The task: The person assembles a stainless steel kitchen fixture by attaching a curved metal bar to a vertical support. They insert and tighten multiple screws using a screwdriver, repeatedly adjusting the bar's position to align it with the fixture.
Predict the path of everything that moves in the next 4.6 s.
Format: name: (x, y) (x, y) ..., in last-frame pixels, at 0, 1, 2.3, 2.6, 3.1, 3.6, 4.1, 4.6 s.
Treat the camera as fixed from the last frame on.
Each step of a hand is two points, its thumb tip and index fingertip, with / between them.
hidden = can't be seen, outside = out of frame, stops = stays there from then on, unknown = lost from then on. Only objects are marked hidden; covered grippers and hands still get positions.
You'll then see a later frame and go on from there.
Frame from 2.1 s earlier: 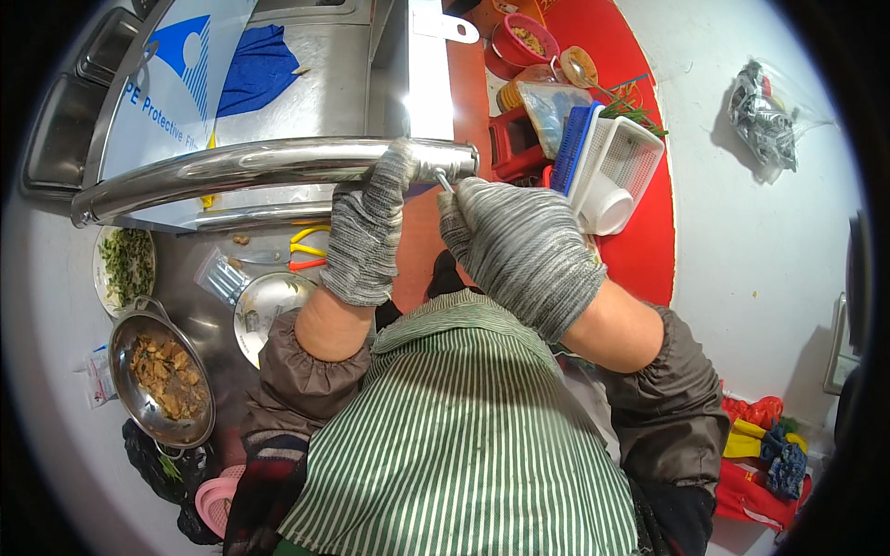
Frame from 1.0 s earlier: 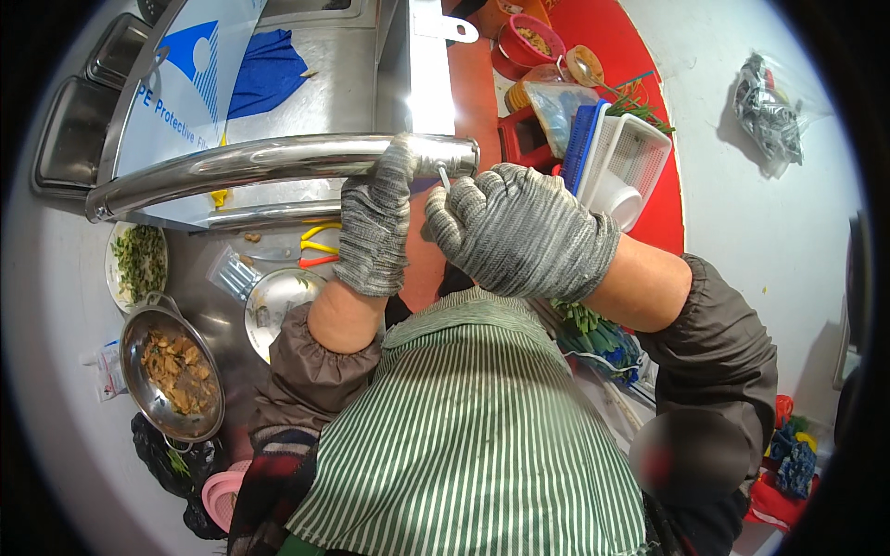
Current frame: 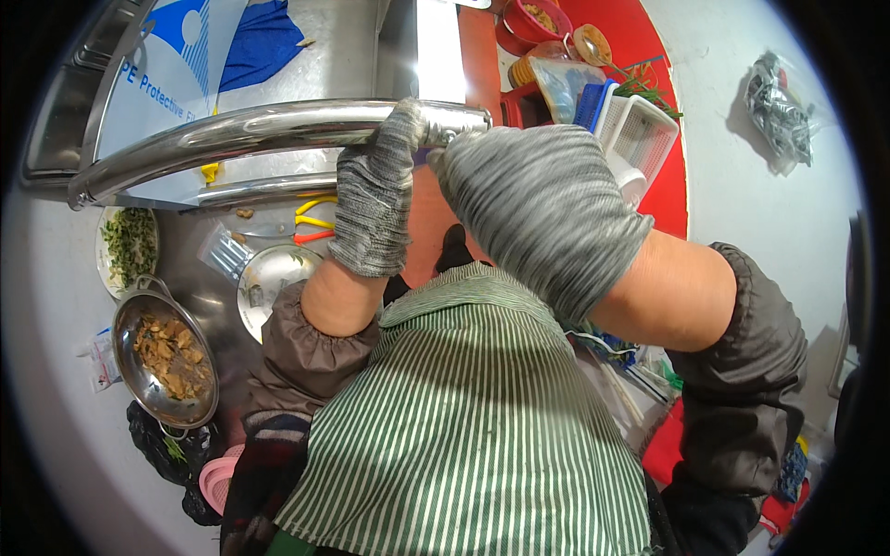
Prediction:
screwdriver with metal shaft: (448, 142) hidden (432, 224) (442, 214) (427, 204) (411, 193) (435, 169) (421, 188)
left hand: (407, 109)/(432, 125) (387, 116)/(423, 133) (423, 184)/(413, 214) (441, 187)/(442, 206) (379, 223)/(377, 195) (404, 168)/(406, 173) (418, 172)/(461, 207) (436, 229)/(422, 231)
right hand: (465, 205)/(476, 186) (430, 171)/(450, 199) (405, 163)/(400, 218) (424, 179)/(414, 218) (440, 164)/(362, 100) (459, 165)/(388, 141) (485, 156)/(411, 138) (481, 131)/(434, 151)

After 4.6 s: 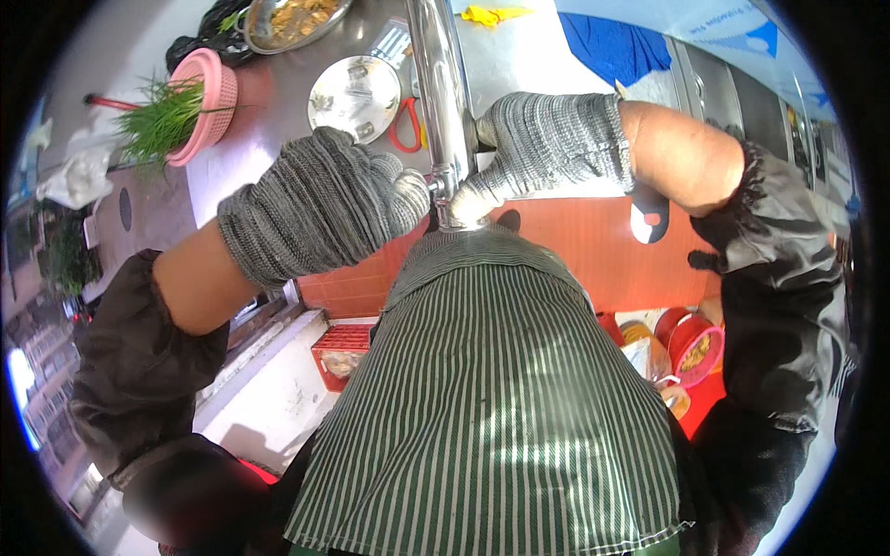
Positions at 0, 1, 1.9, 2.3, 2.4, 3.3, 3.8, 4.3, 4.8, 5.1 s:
screwdriver with metal shaft: (426, 185) (409, 189) (409, 184) (407, 186) (411, 184) (410, 190) (415, 188) (406, 194) stops
left hand: (385, 201)/(384, 190) (402, 173)/(389, 253) (405, 177)/(364, 215) (397, 157)/(389, 228) (404, 172)/(384, 219) (403, 168)/(391, 236) (399, 170)/(397, 241) (391, 182)/(379, 246) (375, 192)/(384, 255) (379, 194)/(378, 253)
right hand: (465, 222)/(461, 191) (461, 220)/(452, 191) (466, 222)/(451, 189) (459, 220)/(454, 189) (463, 222)/(460, 190) (459, 220)/(456, 193) (455, 225)/(452, 181) (456, 226)/(456, 185) (440, 235)/(442, 180) (443, 238)/(450, 186)

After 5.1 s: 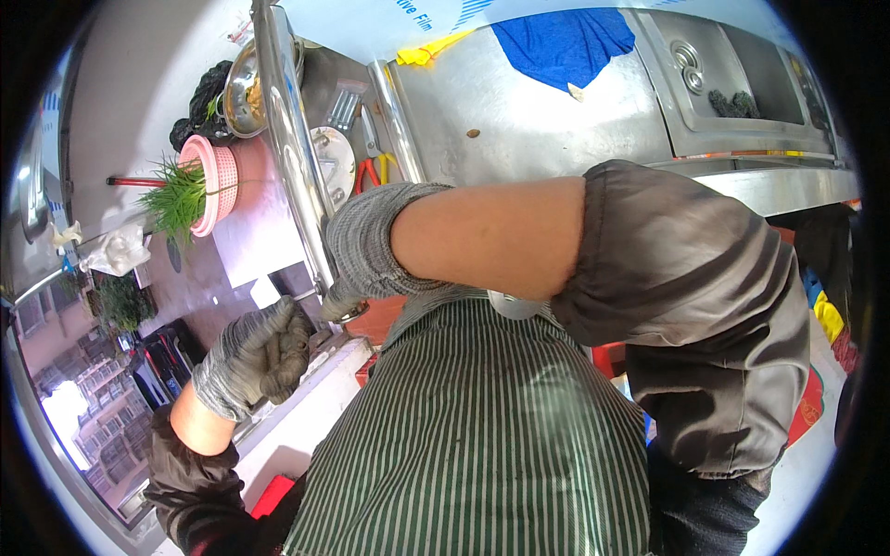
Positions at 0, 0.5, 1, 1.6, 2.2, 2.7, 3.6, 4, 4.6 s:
screwdriver with metal shaft: (302, 296) (306, 296) (306, 296) (328, 283) (319, 286) (309, 292) (317, 287) (341, 277) (313, 287)
left hand: (283, 301)/(291, 342) (292, 302)/(300, 343) (300, 304)/(288, 294) (307, 298)/(296, 281) (303, 276)/(316, 308) (286, 271)/(307, 313) (311, 287)/(313, 301) (321, 297)/(313, 280) (299, 274)/(321, 324)
right hand: (340, 324)/(367, 264) (341, 324)/(366, 266) (350, 325)/(377, 261) (355, 307)/(374, 259) (346, 315)/(367, 260) (347, 310)/(362, 271) (343, 318)/(360, 270) (351, 311)/(371, 268) (349, 309)/(369, 260)

